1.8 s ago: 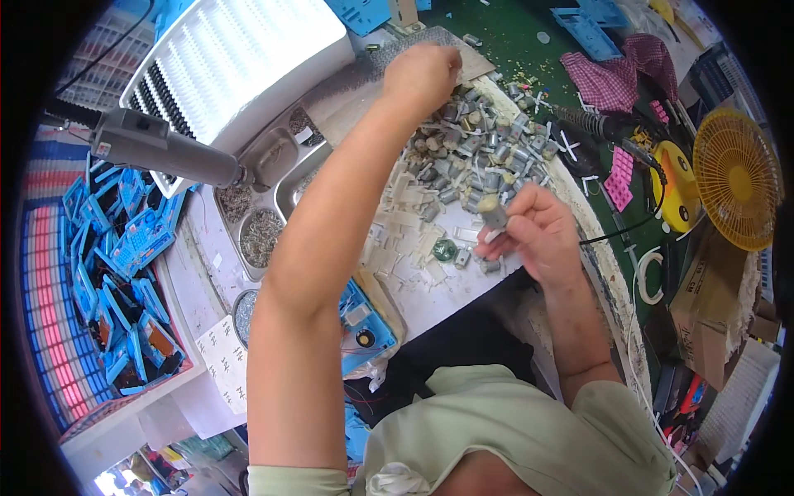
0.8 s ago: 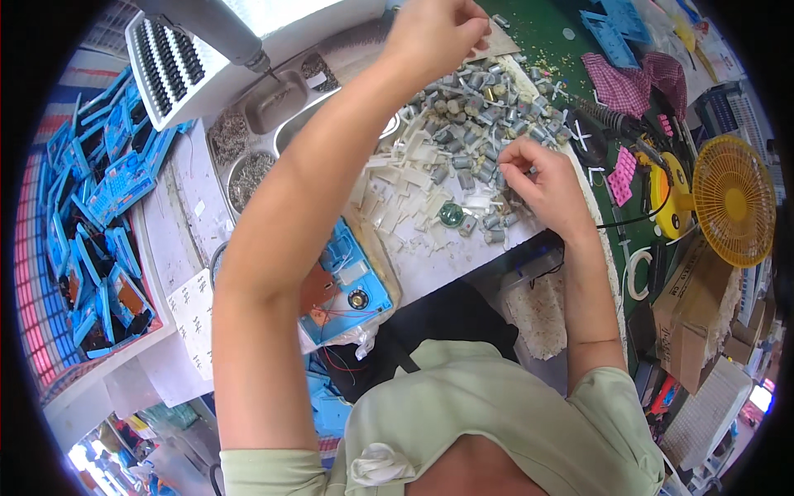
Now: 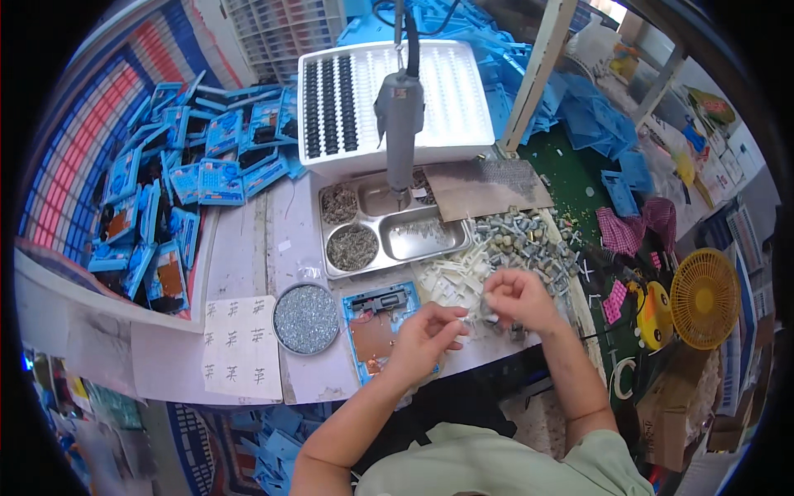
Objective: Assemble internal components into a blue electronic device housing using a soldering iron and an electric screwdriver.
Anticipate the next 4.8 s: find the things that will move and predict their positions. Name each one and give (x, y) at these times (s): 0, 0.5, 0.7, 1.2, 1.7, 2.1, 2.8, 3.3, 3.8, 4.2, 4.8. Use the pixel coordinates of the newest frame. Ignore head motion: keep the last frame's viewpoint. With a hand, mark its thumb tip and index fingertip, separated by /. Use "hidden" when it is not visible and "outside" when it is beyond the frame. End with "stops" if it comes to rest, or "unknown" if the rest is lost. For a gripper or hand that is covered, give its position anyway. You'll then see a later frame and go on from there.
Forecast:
small silver motor: (489, 310) (463, 334) (517, 302) (499, 313) (454, 360) (443, 369) (440, 378) (432, 376) (455, 334) (416, 317) (412, 316)
left hand: (457, 325)/(456, 323) (445, 353)/(442, 348) (428, 360)/(428, 354) (425, 377)/(423, 372) (448, 387)/(436, 367) (444, 390)/(429, 370) (427, 390)/(424, 381) (423, 385)/(417, 377) (421, 351)/(412, 331) (396, 363)/(397, 356) (361, 356)/(356, 351)
right hand: (485, 302)/(487, 294) (470, 347)/(460, 317) (514, 319)/(509, 294) (508, 320)/(493, 302) (463, 372)/(443, 345) (451, 385)/(432, 358) (445, 388)/(437, 370) (449, 386)/(438, 375) (462, 343)/(456, 328) (426, 323)/(421, 308) (421, 314)/(418, 300)

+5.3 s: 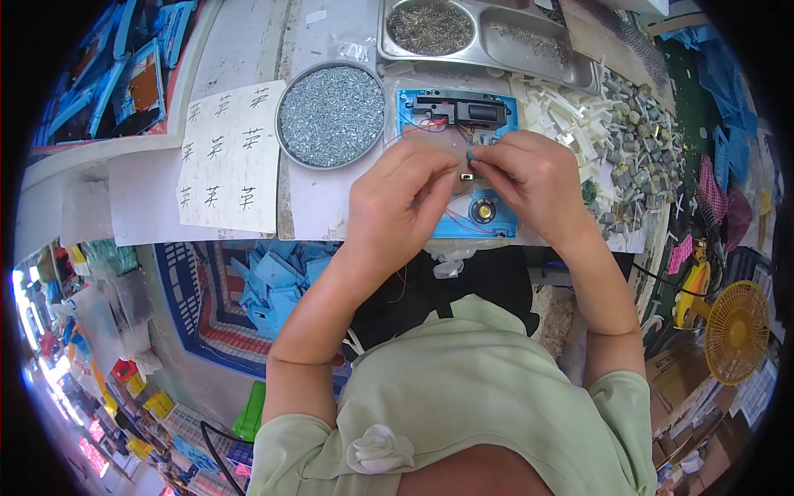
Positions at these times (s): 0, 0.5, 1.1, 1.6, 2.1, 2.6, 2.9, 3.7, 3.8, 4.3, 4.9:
small silver motor: (476, 155) (503, 144) (509, 148) stops
black-handled soldering iron: hidden hidden hidden hidden (603, 201) (573, 203) (572, 203) (577, 223) (589, 218) (597, 216) (598, 214)
left hand: (450, 181)/(451, 165) (485, 145)/(494, 130) (489, 153)/(493, 144) stops
right hand: (482, 162)/(482, 153) (507, 149)/(515, 143) (713, 254)/(712, 246) (705, 331)/(706, 305) (647, 240)/(629, 214) (580, 225)/(589, 204) (572, 228)/(584, 207) (568, 244)/(582, 232) (585, 247)/(599, 230) (595, 247)/(611, 227) (596, 246)/(611, 226)

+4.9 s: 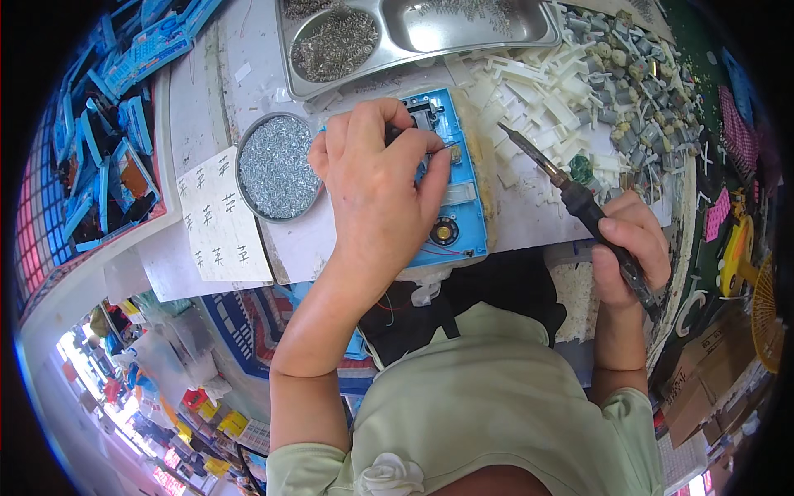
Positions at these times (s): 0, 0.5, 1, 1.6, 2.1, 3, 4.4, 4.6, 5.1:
black-handled soldering iron: (584, 207) (558, 212) (545, 207) (547, 208) (570, 211) (573, 213) (572, 215) (566, 216) (546, 222)
right hand: (588, 248)/(602, 222) (566, 241)/(571, 218) (553, 236)/(557, 213) (562, 235)/(559, 220) (579, 242)/(583, 221) (581, 244)/(587, 224) (578, 243)/(583, 224) (575, 244)/(578, 226) (559, 249)/(558, 234)

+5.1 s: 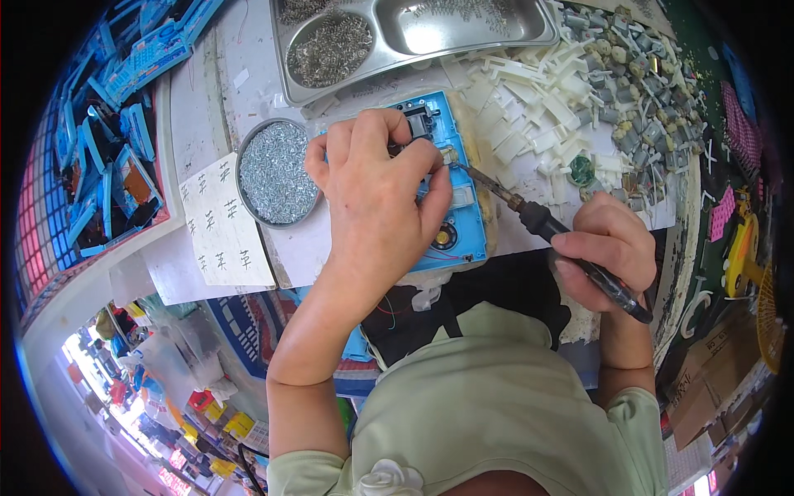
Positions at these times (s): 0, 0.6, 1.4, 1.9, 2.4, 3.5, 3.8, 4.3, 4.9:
black-handled soldering iron: (546, 226) (543, 224) (539, 225) (545, 223) (551, 222) (572, 217) (574, 204) (407, 97) (405, 123)
left hand: (434, 176)/(428, 166) (434, 175)/(427, 167) (434, 177)/(428, 167) (435, 178)/(429, 168) (433, 175)/(426, 168) (378, 181)/(361, 143) (348, 184)/(349, 171) (389, 162)/(386, 154) (386, 164)/(379, 163)

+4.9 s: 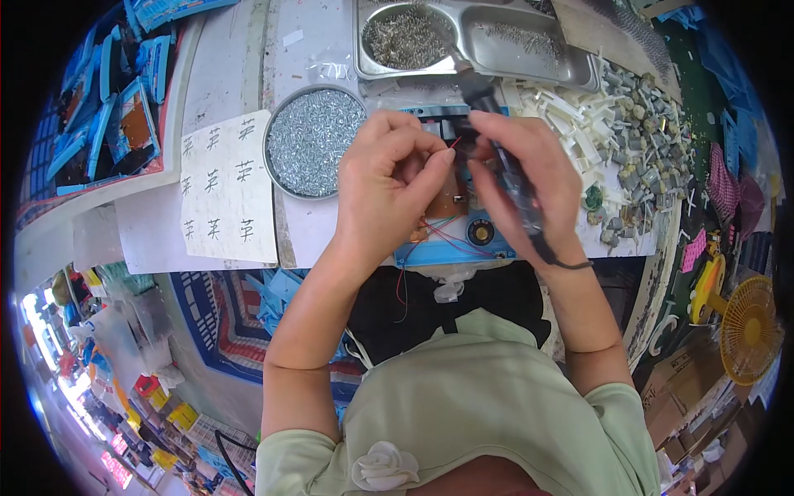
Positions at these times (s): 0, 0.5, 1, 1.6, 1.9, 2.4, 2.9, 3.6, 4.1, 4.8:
black-handled soldering iron: (490, 124) (560, 205) (540, 209) (542, 213) (545, 209) (546, 208) (537, 204) (552, 214) (572, 223) (549, 156)
left hand: (442, 157)/(435, 154) (445, 156)/(437, 152) (440, 152)/(433, 149) (445, 155)/(436, 151) (443, 155)/(435, 151) (445, 158)/(436, 151) (444, 149)/(436, 148) (445, 147)/(436, 148) (442, 148)/(433, 148) (474, 190)/(472, 183)
right hand: (476, 159)/(472, 116) (555, 226)/(570, 200) (536, 227)/(546, 205) (540, 230)/(548, 212) (544, 228)/(553, 208) (543, 227)/(553, 205) (532, 220)/(538, 198) (550, 235)/(560, 213) (571, 242)/(584, 223) (522, 196)/(534, 141)

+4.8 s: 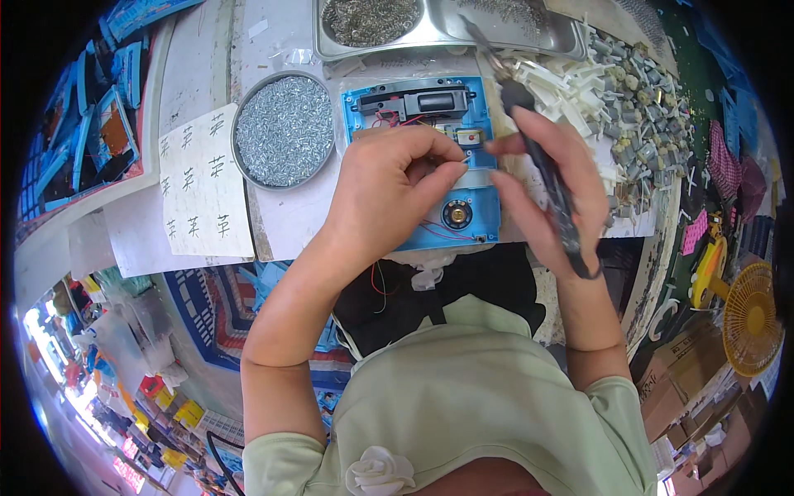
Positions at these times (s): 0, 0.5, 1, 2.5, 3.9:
black-handled soldering iron: (528, 128) (522, 160) (569, 231) (564, 230) (601, 242)
left hand: (450, 169)/(447, 161) (450, 172)/(454, 160) (436, 196)/(446, 188) (435, 200)/(442, 191) (436, 205)/(442, 198)
right hand: (501, 173)/(509, 111) (498, 184)/(502, 141) (576, 251)/(571, 222) (568, 250)/(564, 223) (607, 268)/(609, 237)

